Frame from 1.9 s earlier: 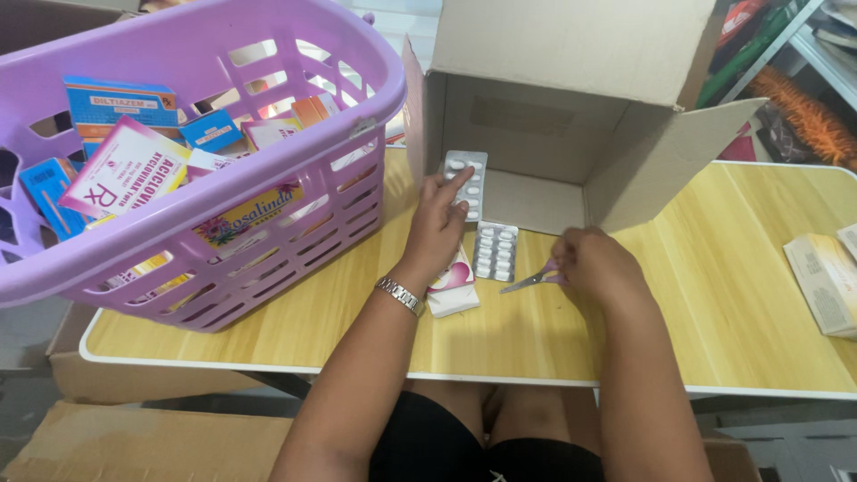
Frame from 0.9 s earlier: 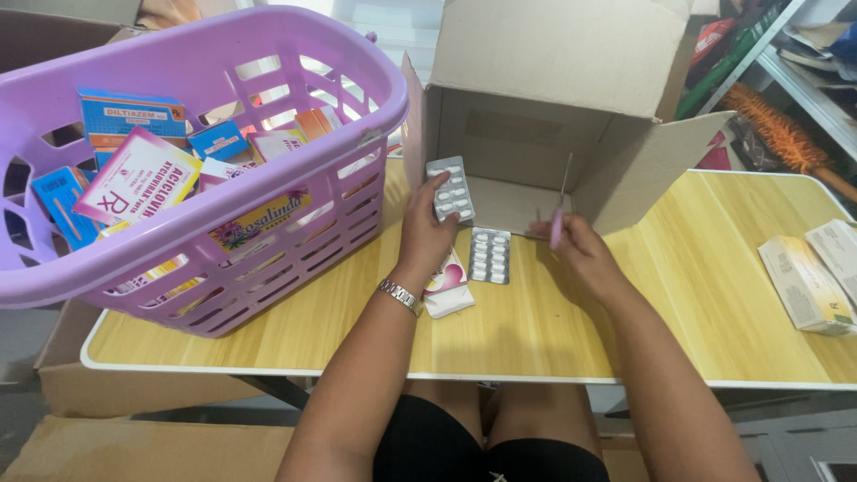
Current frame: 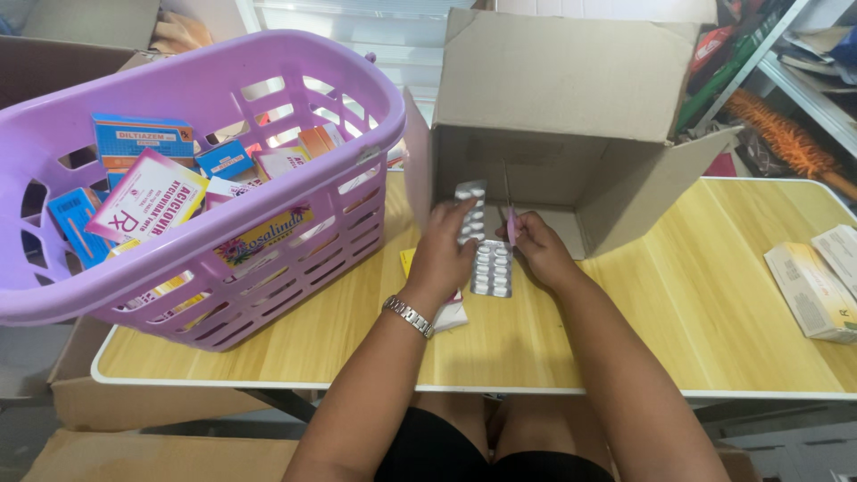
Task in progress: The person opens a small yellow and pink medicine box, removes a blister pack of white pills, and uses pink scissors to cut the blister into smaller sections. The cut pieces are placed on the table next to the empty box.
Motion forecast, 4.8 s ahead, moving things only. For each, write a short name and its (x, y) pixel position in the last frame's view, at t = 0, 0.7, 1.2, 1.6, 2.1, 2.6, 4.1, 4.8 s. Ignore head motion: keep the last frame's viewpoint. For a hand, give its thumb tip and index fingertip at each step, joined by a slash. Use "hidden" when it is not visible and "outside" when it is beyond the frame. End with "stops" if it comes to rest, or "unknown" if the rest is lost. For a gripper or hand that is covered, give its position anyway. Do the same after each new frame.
pink-handled scissors: (510, 214) (531, 215) (517, 254) (514, 243) (517, 240) (517, 243) (512, 239) (510, 234)
silver blister pack of white pills: (470, 212) (480, 194) (485, 164) (502, 174) (513, 182) (514, 183) (505, 176) (502, 172)
left hand: (473, 239)/(474, 196) (475, 221)/(484, 178) (482, 190)/(480, 148) (494, 203)/(493, 160) (503, 210)/(507, 169) (504, 211)/(509, 170) (498, 206)/(498, 163) (496, 203)/(495, 160)
right hand: (515, 231)/(509, 227) (526, 222)/(520, 217) (520, 275)/(510, 281) (506, 266)/(500, 266) (512, 259)/(502, 261) (510, 265)/(503, 260) (504, 255)/(503, 264) (504, 254)/(499, 260)

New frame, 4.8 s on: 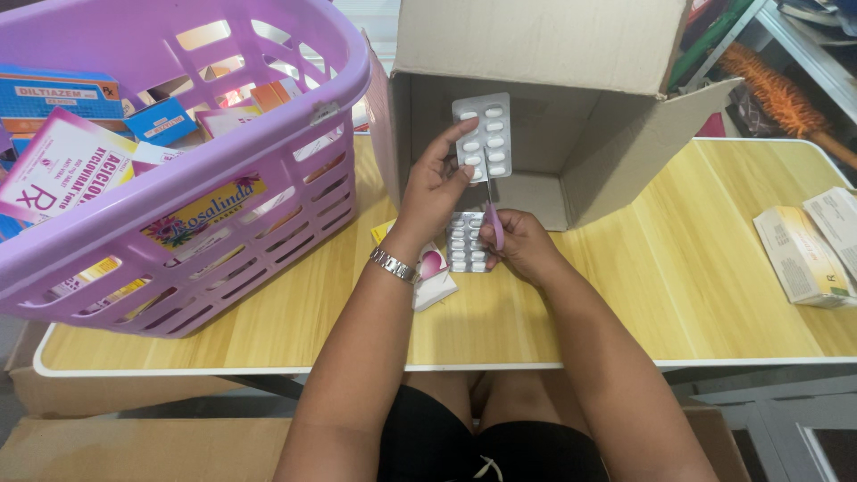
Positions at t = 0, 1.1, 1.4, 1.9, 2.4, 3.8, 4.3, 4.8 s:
pink-handled scissors: (491, 206) (500, 204) (505, 207) (521, 205) (517, 204) (513, 200) (528, 193) (519, 193)
silver blister pack of white pills: (482, 137) (491, 144) (493, 143) (513, 157) (513, 158) (507, 157) (525, 175) (515, 177)
left hand: (475, 171)/(474, 123) (478, 178)/(466, 129) (486, 177)/(471, 125) (500, 192)/(485, 138) (500, 190)/(486, 134) (496, 192)/(483, 135) (508, 207)/(505, 152) (502, 208)/(495, 158)
right hand: (485, 227)/(480, 234) (493, 224)/(490, 231) (505, 225)/(494, 231) (516, 218)/(508, 224) (509, 218)/(508, 230) (505, 220)/(508, 232) (526, 203)/(509, 211) (511, 204)/(505, 215)

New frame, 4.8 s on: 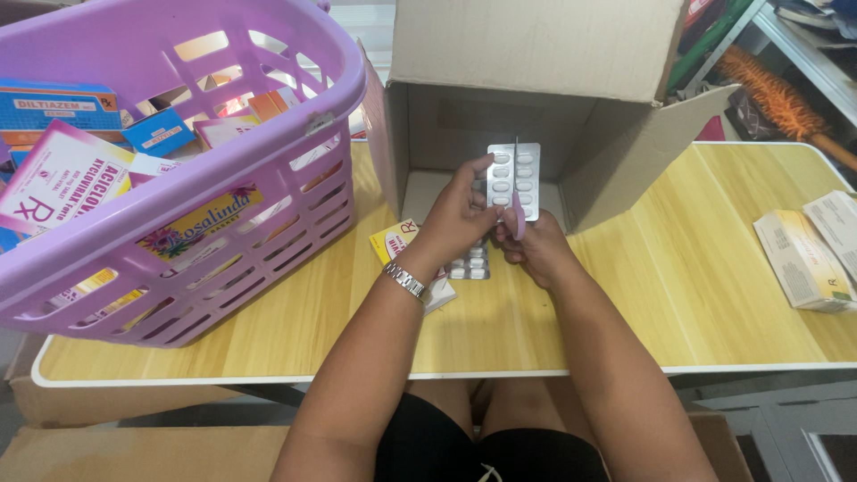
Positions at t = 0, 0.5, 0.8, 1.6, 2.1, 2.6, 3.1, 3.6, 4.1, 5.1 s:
pink-handled scissors: (516, 197) (513, 201) (548, 189) (501, 218) (501, 217) (510, 211) (505, 206) (502, 205) (503, 205) (500, 214)
silver blister pack of white pills: (512, 181) (498, 178) (494, 188) (463, 160) (474, 164) (485, 171) (482, 171) (477, 170) (477, 170) (472, 164)
left hand: (499, 212)/(492, 162) (495, 211)/(490, 160) (476, 204)/(498, 175) (447, 159)/(432, 136) (458, 162)/(435, 138) (472, 173)/(450, 146) (469, 170)/(448, 143) (464, 169)/(441, 142) (465, 165)/(465, 161) (468, 168)/(461, 151)
right hand: (508, 207)/(502, 219) (506, 211)/(499, 222) (536, 202)/(522, 204) (498, 245)/(493, 231) (497, 245)/(492, 243) (500, 228)/(495, 234) (495, 224)/(496, 238) (492, 225)/(492, 239) (493, 224)/(493, 238) (493, 233)/(490, 240)

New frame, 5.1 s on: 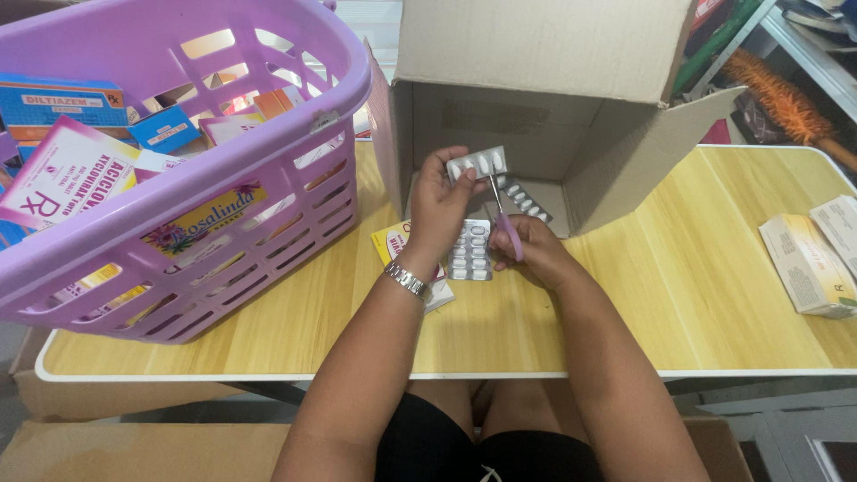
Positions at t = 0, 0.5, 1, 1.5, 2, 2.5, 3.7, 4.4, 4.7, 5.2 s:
silver blister pack of white pills: (477, 165) (488, 174) (484, 172) (482, 170) (482, 169) (479, 162) (484, 170) (473, 163) (491, 175) (488, 174)
left hand: (472, 169)/(466, 152) (482, 177)/(480, 159) (478, 176)/(478, 158) (476, 176)/(474, 158) (470, 174)/(473, 155) (471, 169)/(469, 150) (477, 176)/(478, 158) (466, 170)/(461, 148) (482, 180)/(480, 162) (481, 179)/(480, 162)

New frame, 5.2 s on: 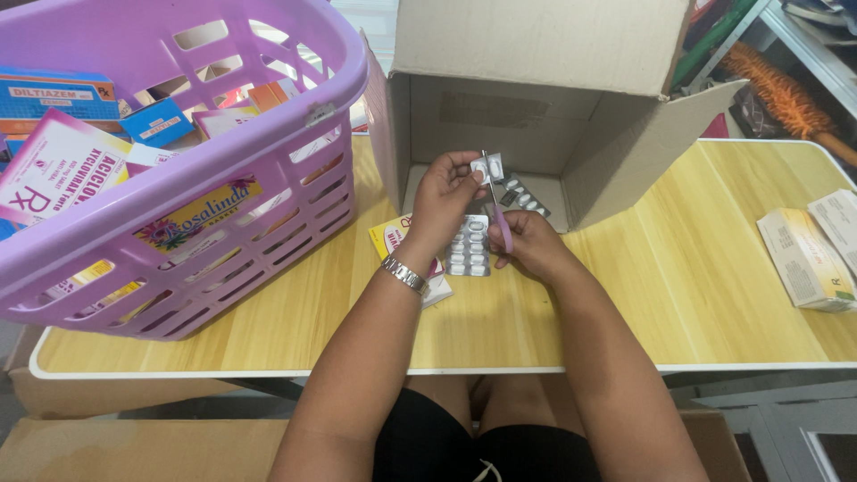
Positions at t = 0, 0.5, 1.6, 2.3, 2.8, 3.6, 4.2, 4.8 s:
pink-handled scissors: (497, 209) (496, 210) (519, 194) (515, 201) (503, 210) stops
narrow blister strip of white pills: (525, 199) (525, 199) (526, 203) (482, 183) (457, 144) (484, 165) (476, 165) (455, 153)
left hand: (480, 174)/(478, 157) (474, 173)/(467, 155) (464, 199)/(448, 161) (478, 186)/(469, 153) (450, 155)/(427, 137) (475, 172)/(456, 154) (469, 168)/(450, 151) (456, 160)/(433, 147)
right hand: (489, 227)/(490, 238) (487, 228)/(490, 238) (526, 215)/(545, 186) (498, 214)/(522, 191) (490, 237)/(494, 237) (500, 227)/(500, 237) stops

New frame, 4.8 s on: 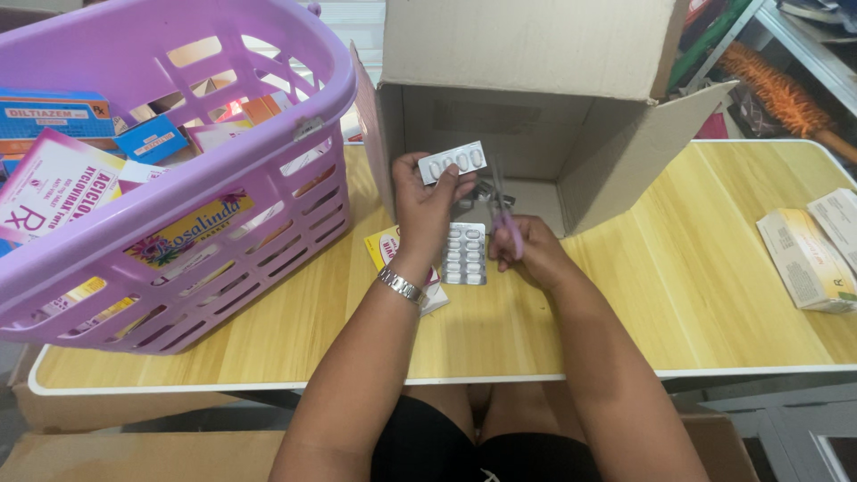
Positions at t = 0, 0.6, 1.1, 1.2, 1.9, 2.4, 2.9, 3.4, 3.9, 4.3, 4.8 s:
narrow blister strip of white pills: (451, 162) (477, 174) (471, 174) (472, 173) (459, 164) (480, 173) (484, 174) (478, 172) (464, 164) (481, 175) (483, 179)
left hand: (453, 168)/(430, 156) (477, 181)/(455, 163) (471, 180)/(451, 162) (471, 180)/(452, 164) (448, 166)/(451, 158) (467, 174)/(466, 163) (470, 176)/(472, 167) (464, 174)/(466, 164) (455, 169)/(459, 158) (470, 177)/(473, 166) (473, 180)/(474, 169)

